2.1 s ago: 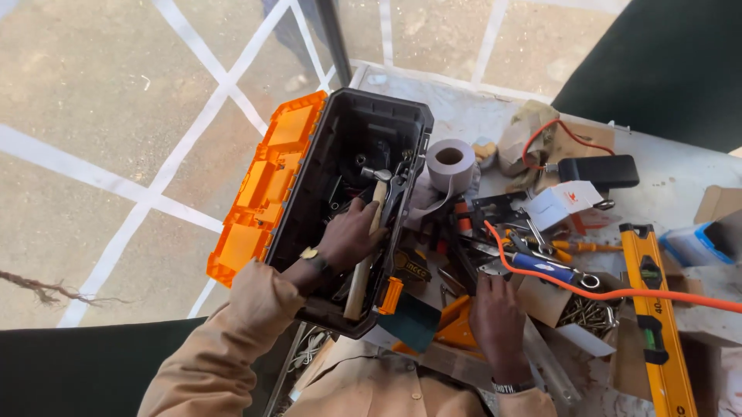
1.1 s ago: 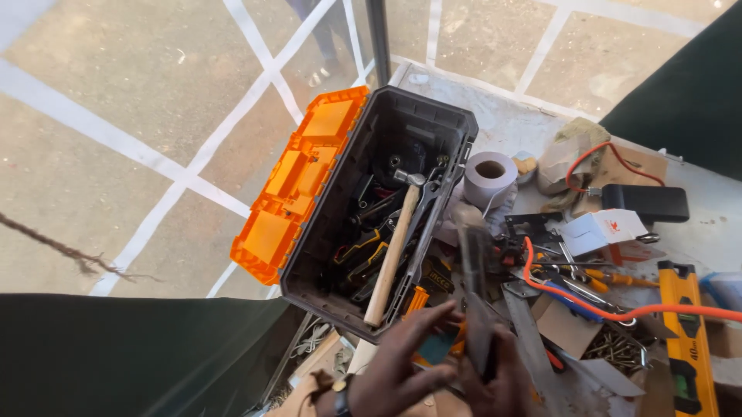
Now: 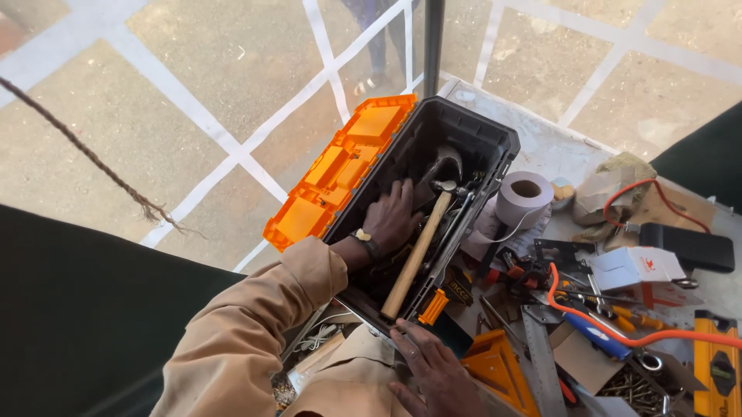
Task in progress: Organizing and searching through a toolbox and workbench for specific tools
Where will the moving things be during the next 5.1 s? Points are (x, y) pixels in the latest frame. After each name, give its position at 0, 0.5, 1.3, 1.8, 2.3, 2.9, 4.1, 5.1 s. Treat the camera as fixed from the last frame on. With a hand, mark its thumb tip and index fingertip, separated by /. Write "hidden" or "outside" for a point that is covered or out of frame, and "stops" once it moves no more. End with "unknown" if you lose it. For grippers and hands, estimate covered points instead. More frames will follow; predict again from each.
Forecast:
wooden-handled ball-peen hammer: (420, 248) (414, 216) (416, 220) (423, 240) stops
blue-handled ratchet wrench: (587, 329) (587, 329) (587, 329) (565, 316) hidden hidden (413, 203) (424, 262)
left hand: (422, 216)/(409, 186) (402, 239)/(397, 235) (414, 246)/(400, 238) (420, 250)/(409, 240) (422, 239)/(409, 236) (423, 251)/(417, 248) (400, 230)/(391, 223) (412, 288)/(429, 241)
right hand: (387, 381)/(391, 329) (394, 383)/(391, 337) (424, 367)/(419, 338) (556, 324)/(573, 284) (575, 310)/(577, 297) (630, 370)/(632, 371) unknown

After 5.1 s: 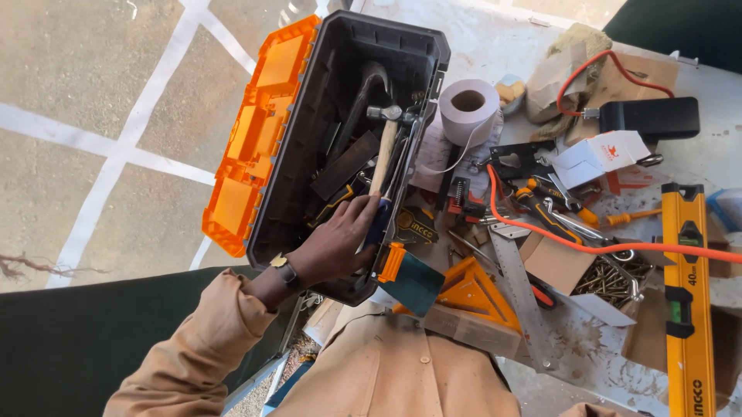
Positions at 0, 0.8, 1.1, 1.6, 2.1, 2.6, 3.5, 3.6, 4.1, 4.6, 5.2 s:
blue-handled ratchet wrench: (381, 215) (371, 236) stops
black and red clamp tool: (463, 199) (461, 228) (363, 229) (407, 68) (414, 82) (416, 78) (415, 100) (416, 101) (400, 97) stops
black and yellow tape measure: (417, 227) (417, 227) (417, 227) (417, 227) (417, 227) (417, 227) (417, 227) (417, 227) (419, 231) (413, 215) (351, 102)
left hand: (373, 249)/(379, 193) (347, 251)/(336, 210) (383, 256)/(375, 203) (413, 106)/(398, 53) (411, 94)/(405, 70) (418, 81)/(394, 108) (416, 120)/(407, 62) (400, 125)/(407, 63) (383, 191)/(393, 150) (307, 278)/(311, 284) (294, 279)/(299, 289)
right hand: outside/(595, 415) (453, 253)/(472, 223) (359, 282)/(382, 226) (403, 296)/(426, 248) (414, 308)/(421, 268) (402, 323)/(403, 293) (408, 329)/(409, 299) (407, 329)/(409, 298) (419, 249)/(411, 207) (402, 247)/(414, 177) (373, 103)/(343, 79)

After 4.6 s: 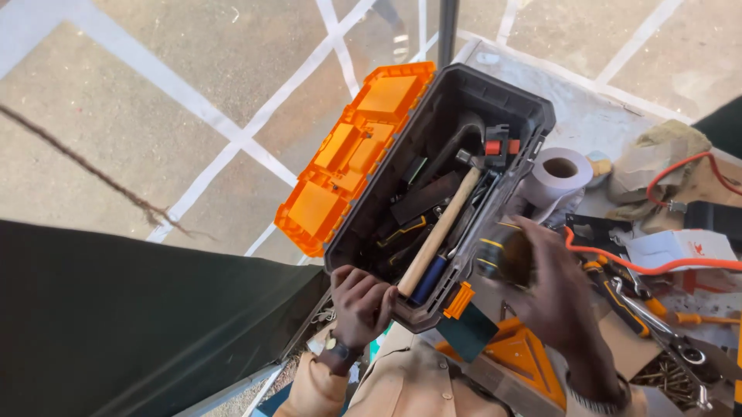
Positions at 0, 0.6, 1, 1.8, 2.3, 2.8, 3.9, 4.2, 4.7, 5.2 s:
black and yellow tape measure: (504, 255) (445, 138) (452, 127) stops
translucent plastic case: (501, 382) (501, 382) (501, 382) (501, 382) (496, 377) (491, 332) (392, 204) stops
steel try square: (586, 357) (586, 357) (586, 357) (586, 357) (586, 357) (586, 357) (586, 357) (554, 317) (561, 300) (563, 323)
orange triangular speed square: (514, 353) (514, 353) (514, 353) (514, 353) (514, 353) (514, 353) (514, 353) (514, 353) (514, 353) (477, 354)
dark teal flat scraper: (467, 330) (467, 330) (467, 330) (467, 330) (469, 328) (460, 341) hidden hidden (479, 281) (479, 281)
left hand: (396, 288)/(392, 294) (384, 285)/(380, 296) (389, 286)/(385, 298) (477, 390)/(503, 349) (463, 340)/(483, 308) (454, 338)/(467, 319) (464, 311)/(480, 294) (469, 297)/(482, 278) (513, 343)/(521, 319) (450, 322)/(480, 312)
right hand: (488, 282)/(518, 220) (469, 144)/(447, 117) (456, 171)/(445, 126) (529, 324)/(523, 293) (507, 411)/(514, 372) (501, 369)/(511, 323) (360, 307)/(358, 274) (548, 324)/(553, 302) (528, 333)/(539, 316) (551, 358)/(580, 335)

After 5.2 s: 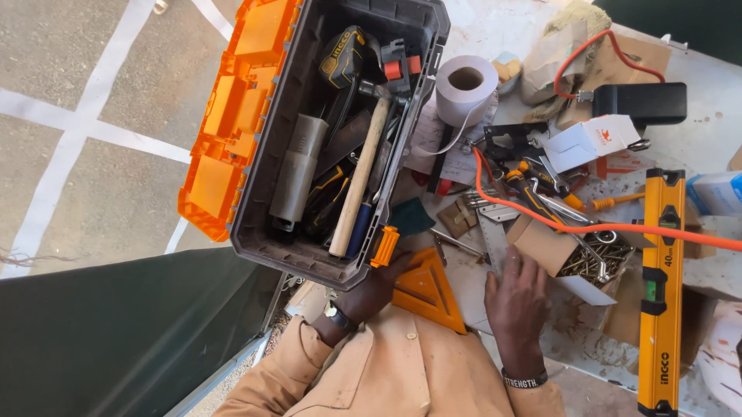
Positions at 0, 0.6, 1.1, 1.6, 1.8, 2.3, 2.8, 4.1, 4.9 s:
steel try square: (495, 241) (488, 270) (328, 166) (389, 154) (356, 136) (383, 142) (376, 126) (385, 139) (366, 131)
left hand: (391, 268)/(417, 251) (464, 337)/(479, 267) (337, 145)/(362, 131) (393, 156)/(390, 169) (362, 142)/(373, 141) (380, 163)/(384, 140) (381, 169)/(379, 140) (382, 190)/(384, 184) (373, 178)/(372, 175)
right hand: (490, 276)/(512, 248) (480, 312)/(494, 281) (433, 334)/(434, 294) (440, 313)/(438, 285) (443, 314)/(442, 285) (432, 295)/(432, 270) (426, 300)/(427, 281) (436, 284)/(443, 261) (358, 160)/(348, 118)

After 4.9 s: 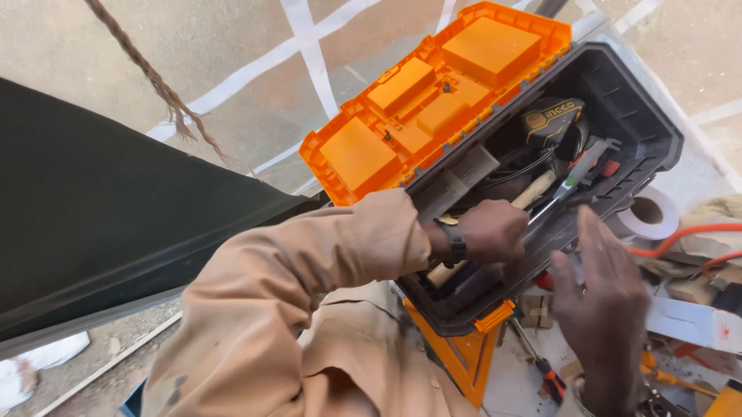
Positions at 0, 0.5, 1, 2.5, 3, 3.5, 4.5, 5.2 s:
steel try square: (545, 208) (625, 185) (583, 193) (536, 217) (526, 229) (526, 229) (497, 248) (493, 236)
red and black screwdriver: (551, 379) (551, 379) (551, 379) (551, 379) (551, 379) (551, 379) (551, 379) (560, 395)
left hand: (513, 246)/(506, 240) (575, 224)/(591, 208) (549, 175)/(549, 177) (432, 276)/(404, 280) (432, 282)/(404, 285) (430, 281)/(403, 285) (429, 281)/(403, 289) (494, 412)/(498, 415)
right hand: (561, 249)/(585, 211) (677, 147)/(687, 127) (656, 164)/(667, 145) (551, 217)/(566, 213) (657, 146)/(662, 125) (537, 200)/(558, 181) (524, 190)/(531, 150) (526, 349)/(529, 334)

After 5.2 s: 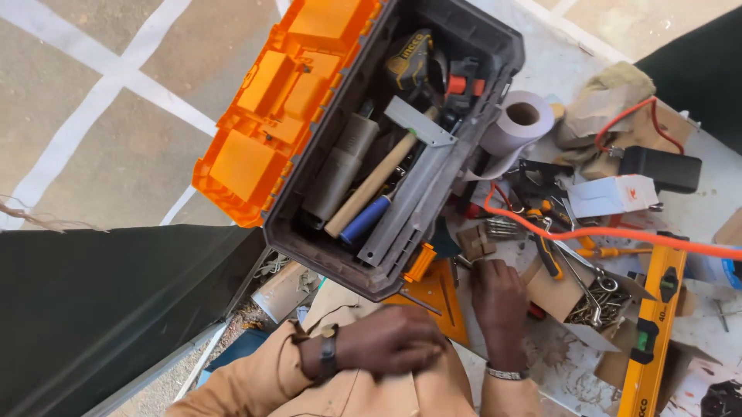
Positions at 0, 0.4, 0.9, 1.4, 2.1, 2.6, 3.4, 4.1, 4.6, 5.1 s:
red and black screwdriver: (532, 308) (512, 278) (539, 305) (524, 291) (566, 309) (547, 344) (522, 341) (503, 374) (499, 375) (478, 369)
small brown cardboard piece: (474, 241) (474, 241) (474, 241) (474, 241) (474, 241) (474, 241) (515, 267) (528, 306) (513, 310) (507, 319)
bunch of metal bits: (502, 228) (502, 228) (502, 228) (502, 228) (484, 263) (464, 299) (385, 261) stops
left hand: (439, 352)/(448, 352) (433, 307)/(434, 301) (480, 279)/(477, 278) (478, 290)/(471, 289) (481, 273)/(489, 274) (485, 295)/(471, 306) (414, 256)/(405, 249) (514, 317)/(512, 297) (516, 321)/(510, 310) (495, 294)/(483, 322)
right hand: (482, 280)/(479, 266) (502, 273)/(505, 268) (534, 301)/(537, 296) (522, 294)/(522, 282) (511, 243)/(523, 250) (486, 272)/(496, 257) (534, 281)/(521, 288) (508, 314)/(502, 336) (499, 319)/(497, 344) (493, 332)/(495, 350)

